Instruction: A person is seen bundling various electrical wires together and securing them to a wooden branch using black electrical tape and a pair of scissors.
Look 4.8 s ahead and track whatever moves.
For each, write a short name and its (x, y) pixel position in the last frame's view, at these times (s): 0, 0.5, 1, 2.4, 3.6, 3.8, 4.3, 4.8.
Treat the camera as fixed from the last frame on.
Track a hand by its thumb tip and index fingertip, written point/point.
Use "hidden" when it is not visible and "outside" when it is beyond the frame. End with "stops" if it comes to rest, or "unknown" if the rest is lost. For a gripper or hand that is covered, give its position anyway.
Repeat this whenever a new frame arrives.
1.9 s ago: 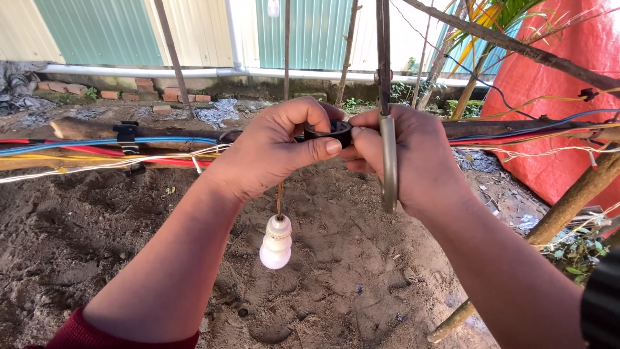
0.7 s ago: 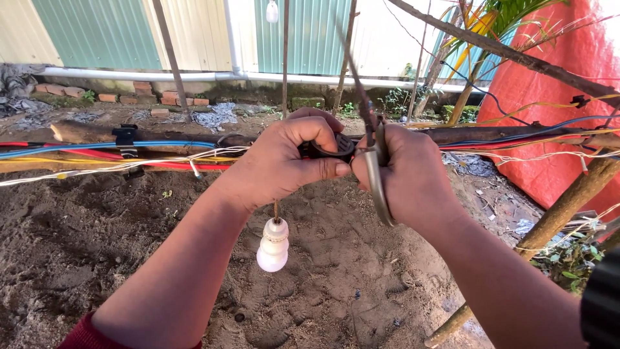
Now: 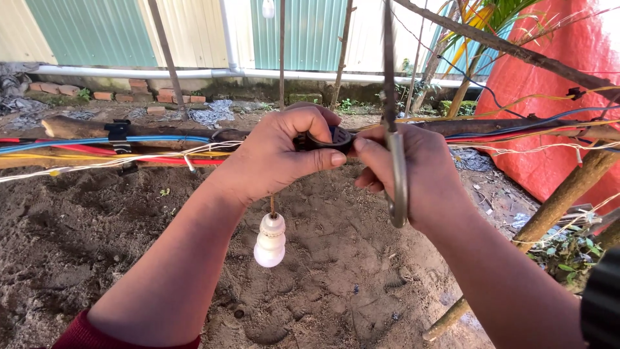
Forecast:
large metal scissors: (390, 114) (379, 115) (378, 116) (366, 117) (361, 114) (361, 113) (360, 112) (376, 106)
roll of black electrical tape: (329, 142) (332, 144) (333, 144) (323, 147) (320, 155) (320, 155) (317, 156) (320, 144)
left hand: (341, 160)/(327, 151) (341, 163)/(325, 156) (338, 163)/(322, 156) (325, 160)/(309, 157) (313, 168)/(299, 156) (312, 167)/(296, 157) (308, 166)/(293, 157) (307, 152)/(300, 147)
right hand: (356, 144)/(351, 146) (358, 157)/(355, 152) (360, 159)/(361, 157) (363, 151)/(364, 147) (360, 150)/(367, 147) (361, 148)/(370, 146) (358, 148)/(369, 146) (363, 137)/(364, 136)

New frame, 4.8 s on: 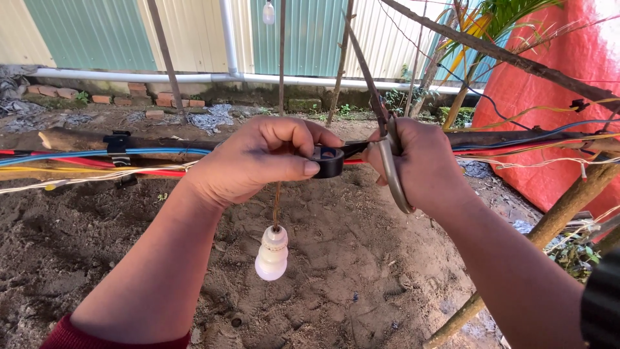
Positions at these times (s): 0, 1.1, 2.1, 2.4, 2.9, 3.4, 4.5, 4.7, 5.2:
large metal scissors: (384, 121) (328, 119) (458, 98) (460, 76) (443, 69) (426, 138) (384, 200) (380, 207) (368, 228)
roll of black electrical tape: (325, 161) (326, 152) (409, 115) (403, 101) (387, 96) (371, 149) (353, 194) (351, 201) (346, 216)
left hand: (313, 170)/(306, 165) (318, 135)/(323, 152) (334, 145)/(339, 154) (346, 124)/(353, 167) (339, 131)/(346, 150) (326, 116)/(323, 130) (334, 123)/(327, 127) (335, 122)/(328, 128) (335, 126)/(327, 135)
right hand: (369, 152)/(370, 152) (332, 168)/(346, 159) (413, 112)/(399, 120) (398, 95)/(393, 95) (374, 81)/(381, 88) (363, 170)/(370, 170) (348, 210)/(349, 215) (347, 217)/(349, 223) (341, 228)/(341, 226)

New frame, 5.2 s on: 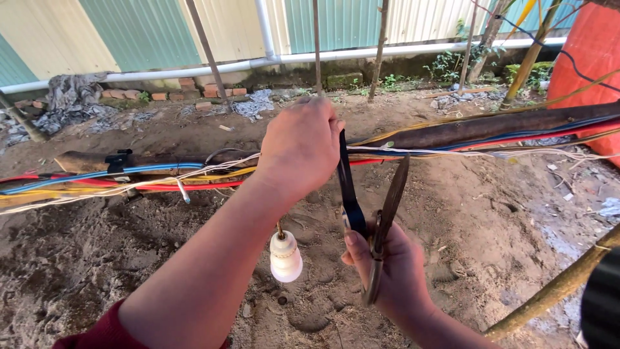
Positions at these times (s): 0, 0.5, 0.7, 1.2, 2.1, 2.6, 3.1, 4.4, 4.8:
large metal scissors: (380, 238) (383, 224) (383, 221) (389, 219) (389, 219) (424, 223) (436, 201) (427, 220) (463, 270)
roll of black electrical tape: (355, 223) (356, 216) (356, 214) (363, 214) (359, 212) (355, 205) (348, 202) (357, 236) (414, 291)
left hand: (337, 121)/(329, 132) (348, 134)/(341, 131) (352, 134)/(348, 140) (357, 166)/(345, 149) (362, 209)/(334, 187) (356, 207)/(337, 191) (344, 204)/(329, 190) (356, 236)/(342, 210) (414, 306)/(406, 299)
right hand: (348, 238)/(350, 234) (349, 225)/(352, 221) (351, 223)/(355, 217) (356, 222)/(358, 213) (360, 223)/(359, 211) (403, 243)/(401, 223) (433, 235)/(448, 212) (431, 244)/(458, 242) (430, 281)/(429, 298)

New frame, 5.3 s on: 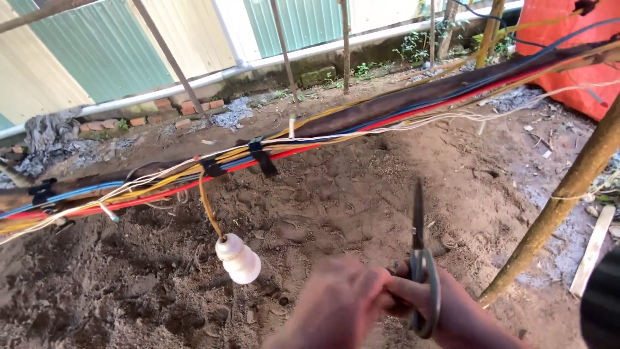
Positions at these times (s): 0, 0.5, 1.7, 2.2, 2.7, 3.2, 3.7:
large metal scissors: (418, 254) (453, 283) (454, 269) (461, 273) (485, 290) (483, 291) (473, 289)
roll of black electrical tape: (382, 289) (419, 310) (425, 297) (433, 303) (452, 321) (452, 323) (442, 320)
left hand: (373, 295)/(370, 295) (271, 171)/(259, 126) (256, 140)/(269, 127) (274, 130)/(255, 108) (300, 88)/(293, 136) (294, 96)/(280, 122) (262, 122)/(262, 129)
right hand: (385, 286)/(397, 286) (419, 302)/(424, 306) (423, 287)/(430, 289) (430, 292)/(442, 294) (449, 312)/(459, 318) (449, 313)/(464, 320) (442, 311)/(455, 310)

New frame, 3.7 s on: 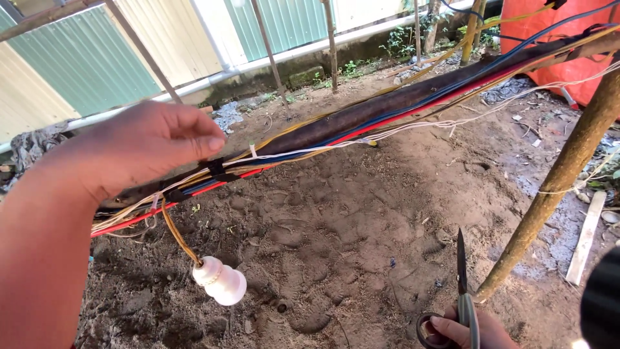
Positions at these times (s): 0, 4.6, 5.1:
left hand: (222, 146)/(226, 151) (206, 182)/(232, 146) (220, 185)/(231, 150)

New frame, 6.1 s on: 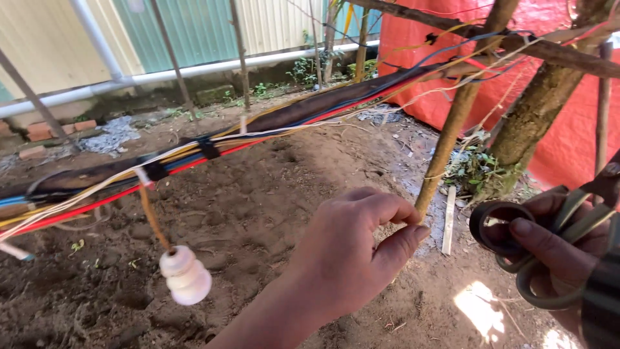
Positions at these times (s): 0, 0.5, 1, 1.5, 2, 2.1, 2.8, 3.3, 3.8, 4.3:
large metal scissors: (591, 204) outside outside outside outside outside outside outside outside outside
roll of black electrical tape: (502, 228) outside outside outside outside outside outside outside outside outside
left hand: (423, 230)/(414, 225) outside outside outside outside outside outside outside outside outside
right hand: (515, 222)/(525, 212) outside outside outside outside outside outside outside outside outside

